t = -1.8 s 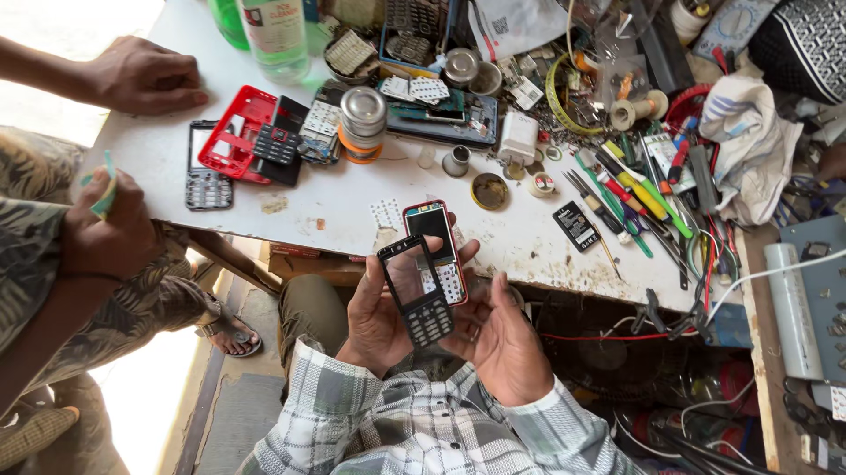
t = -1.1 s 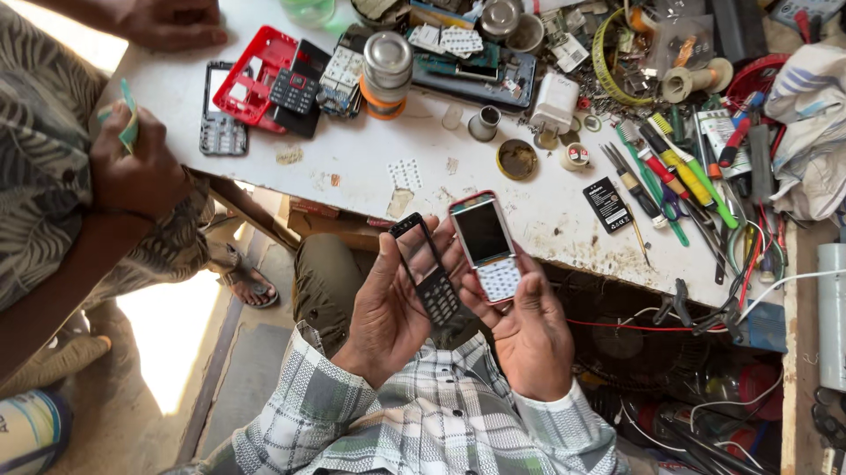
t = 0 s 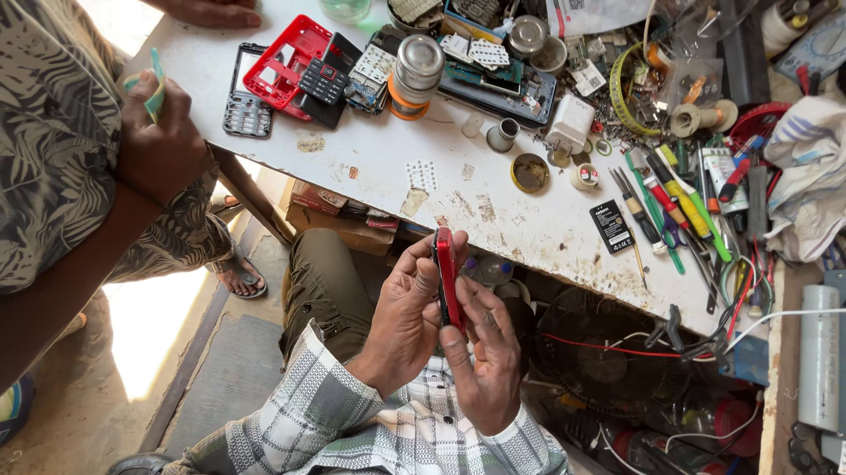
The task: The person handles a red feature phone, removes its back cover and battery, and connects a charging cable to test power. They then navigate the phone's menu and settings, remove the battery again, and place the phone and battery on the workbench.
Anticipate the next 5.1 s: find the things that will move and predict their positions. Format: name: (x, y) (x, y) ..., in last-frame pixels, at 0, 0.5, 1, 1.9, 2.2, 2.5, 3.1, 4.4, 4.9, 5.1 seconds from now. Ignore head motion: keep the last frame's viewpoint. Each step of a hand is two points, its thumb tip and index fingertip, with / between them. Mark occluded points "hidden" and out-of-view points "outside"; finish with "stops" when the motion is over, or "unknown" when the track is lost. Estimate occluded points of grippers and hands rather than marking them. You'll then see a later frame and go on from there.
red feature phone: (448, 280) (456, 274) (465, 305) (437, 261) (449, 253) (455, 248) (492, 238) (469, 202) (449, 182) (460, 185)
black phone front cover with keypad: (438, 280) hidden hidden hidden hidden (455, 248) hidden hidden hidden hidden
left hand: (421, 261)/(442, 238) (427, 270)/(450, 246) (444, 320)/(459, 281) (386, 255)/(413, 229) (394, 242)/(425, 211) (419, 226)/(437, 169) (474, 231)/(490, 210) (428, 156)/(485, 135) (412, 143)/(470, 125) (419, 143)/(480, 123)
right hand: (447, 330)/(459, 280) (444, 323)/(451, 287) (477, 316)/(484, 282) (480, 306)/(506, 259) (485, 287)/(508, 264) (479, 293)/(505, 253) (509, 266)/(524, 236) (486, 265)/(489, 245) (569, 239)/(610, 215) (590, 243)/(620, 221)

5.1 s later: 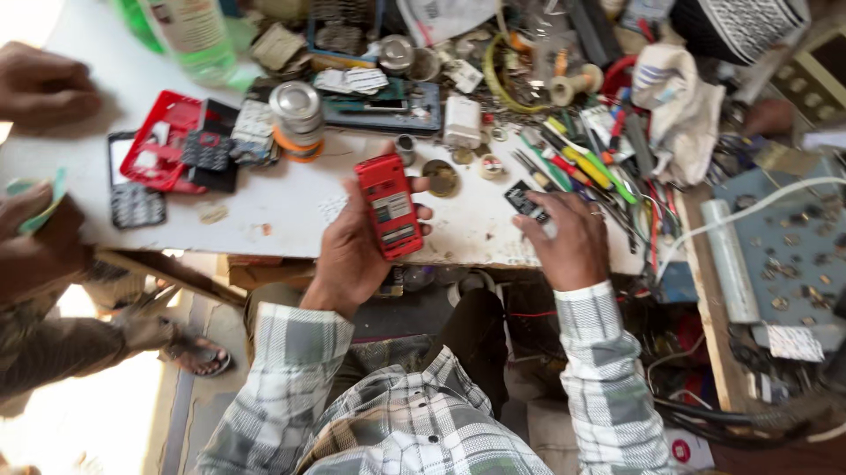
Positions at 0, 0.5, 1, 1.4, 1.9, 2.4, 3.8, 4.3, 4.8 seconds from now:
red feature phone: (390, 206) (404, 202) (419, 200) (421, 204) (424, 204) (420, 199) (433, 205) (466, 224) (504, 246)
black phone front cover with keypad: hidden hidden hidden hidden hidden hidden (433, 205) (466, 224) (504, 246)
black phone battery: (526, 203) (534, 182) (435, 217) (424, 218) (429, 217) (420, 212) hidden hidden hidden
left hand: (342, 181)/(391, 147) (368, 179)/(413, 158) (383, 176)/(427, 172) (386, 182)/(422, 179) (388, 179)/(428, 182) (384, 178)/(427, 176) (429, 225)/(404, 174) unknown
right hand: (518, 219)/(536, 193) (556, 185)/(552, 173) (434, 216)/(434, 180) (419, 219)/(408, 188) (426, 217)/(414, 190) (419, 260)/(426, 184) (427, 371)/(429, 356) (582, 399)/(592, 380) (574, 358)/(581, 354)

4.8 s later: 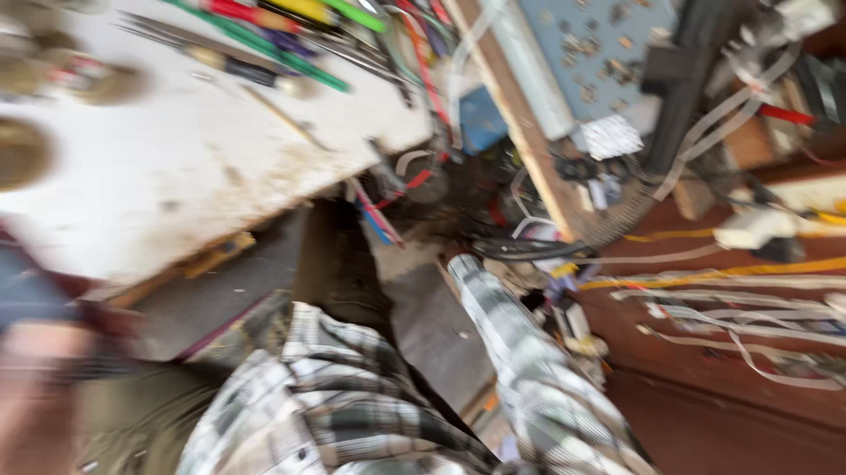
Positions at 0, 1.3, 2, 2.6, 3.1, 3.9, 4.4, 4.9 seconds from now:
red feature phone: (46, 303) (221, 370) (196, 238) (146, 262) (157, 266) (125, 229) (134, 215) (143, 214)
black phone front cover with keypad: (46, 303) (217, 371) (190, 237) (146, 262) (157, 266) (125, 229) (134, 215) (143, 214)
white charging cable: hidden (424, 241) (451, 284) (447, 276) (441, 268) (354, 293) (359, 270) (340, 290)
left hand: (81, 342)/(16, 247) (242, 397)/(238, 319) (166, 242)/(129, 171) (154, 276)/(3, 190) (170, 279)/(9, 188) (152, 279)/outside (158, 269)/outside (167, 258)/(14, 166)
right hand: (430, 236)/(436, 225) (331, 297)/(316, 264) (282, 338)/(287, 299) (277, 336)/(281, 300) (283, 326)/(285, 284) unknown

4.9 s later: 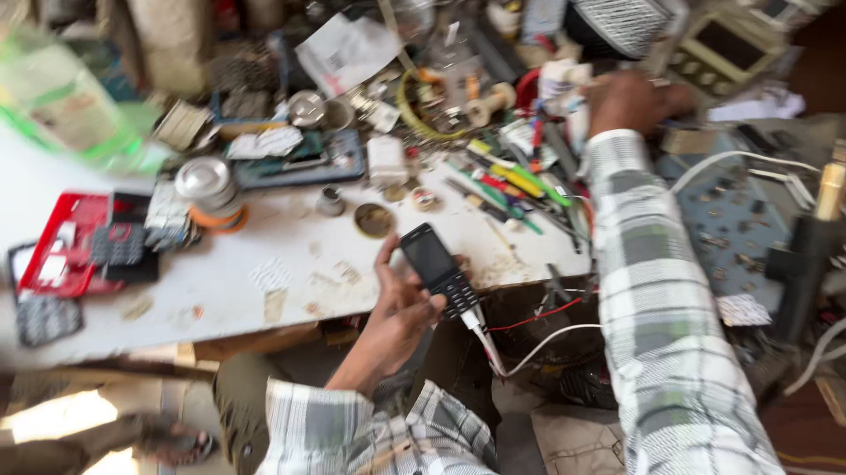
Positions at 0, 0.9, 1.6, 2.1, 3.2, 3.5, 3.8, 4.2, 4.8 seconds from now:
red feature phone: (439, 270) (454, 274) (465, 251) (462, 258) stops
black phone front cover with keypad: (439, 270) (454, 274) (465, 251) (462, 258) stops
white charging cable: (535, 351) (563, 336) (570, 320) (568, 318) (565, 320) stops
left hand: (441, 298)/(396, 233) (449, 280)/(430, 217) (449, 245)/(456, 211) (450, 237)/(455, 220) (441, 247)/(452, 227) (442, 264)/(449, 209) (441, 265)/(446, 205) stops
right hand: (584, 76)/(602, 79) (463, 326)/(503, 258) (469, 292)/(505, 240) (467, 298)/(501, 244) stops

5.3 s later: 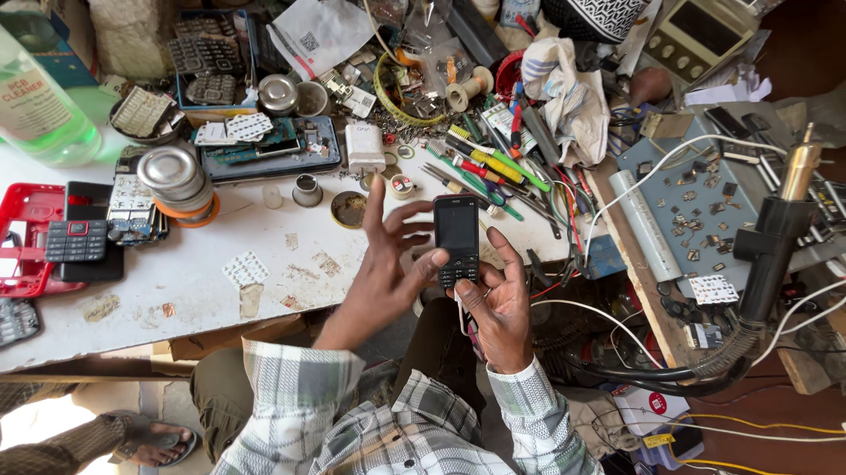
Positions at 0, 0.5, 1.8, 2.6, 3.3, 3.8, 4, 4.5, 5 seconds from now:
red feature phone: (457, 241) (458, 247) (448, 229) (456, 224) (451, 228) (439, 229) stops
black phone front cover with keypad: (457, 241) (458, 247) (448, 229) (456, 224) (451, 228) (439, 229) stops
white charging cable: (549, 302) (554, 309) (546, 297) (547, 298) (545, 301) (545, 305) (494, 320) (545, 298) (550, 300)
left hand: (441, 255)/(382, 179) (417, 297)/(385, 276) (434, 245)/(441, 218) (420, 238)/(401, 193) (444, 244)/(429, 200) (437, 241)/(442, 223) (434, 238)/(440, 223) (430, 235)/(436, 217) (431, 243)/(434, 226)
right hand: (460, 283)/(491, 231) (463, 288)/(493, 234) (453, 269)/(485, 215) (458, 268)/(492, 217) (456, 270)/(488, 216) (480, 268)/(501, 229) (567, 338)/(511, 317) (451, 287)/(484, 260) (441, 286)/(458, 279)

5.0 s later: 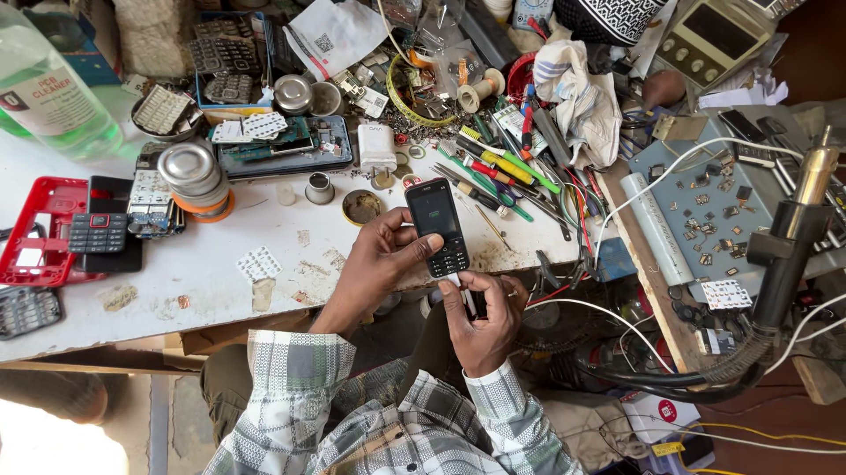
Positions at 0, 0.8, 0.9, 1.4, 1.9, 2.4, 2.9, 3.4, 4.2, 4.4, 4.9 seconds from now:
red feature phone: (438, 228) (436, 229) (437, 228) (439, 230) (442, 232) (444, 236) (441, 236) (431, 225) (421, 229) (398, 222) (391, 220)
black phone front cover with keypad: (438, 228) (436, 229) (437, 228) (439, 230) (442, 232) (444, 236) (441, 236) (431, 225) (421, 229) (398, 222) (391, 220)
white charging cable: (555, 301) (557, 297) (558, 297) (558, 300) (561, 300) (567, 302) (560, 302) (563, 333) hidden hidden hidden
left hand: (436, 241)/(440, 225) (436, 241)/(437, 227) (437, 241)/(437, 226) (440, 242)/(442, 224) (442, 242)/(445, 223) (444, 244)/(444, 227) (440, 247)/(442, 231) (431, 236)/(431, 221) (421, 240)/(416, 232) (399, 235)/(394, 227) (390, 232)/(386, 224)
right hand: (445, 284)/(463, 278) (448, 283)/(465, 276) (449, 282)/(465, 278) (450, 287)/(466, 283) (451, 288)/(467, 285) (451, 289)/(466, 287) (449, 291)/(467, 289) (458, 364)/(466, 354) (461, 280)/(472, 237) (416, 251)/(409, 234) (412, 245)/(409, 241)

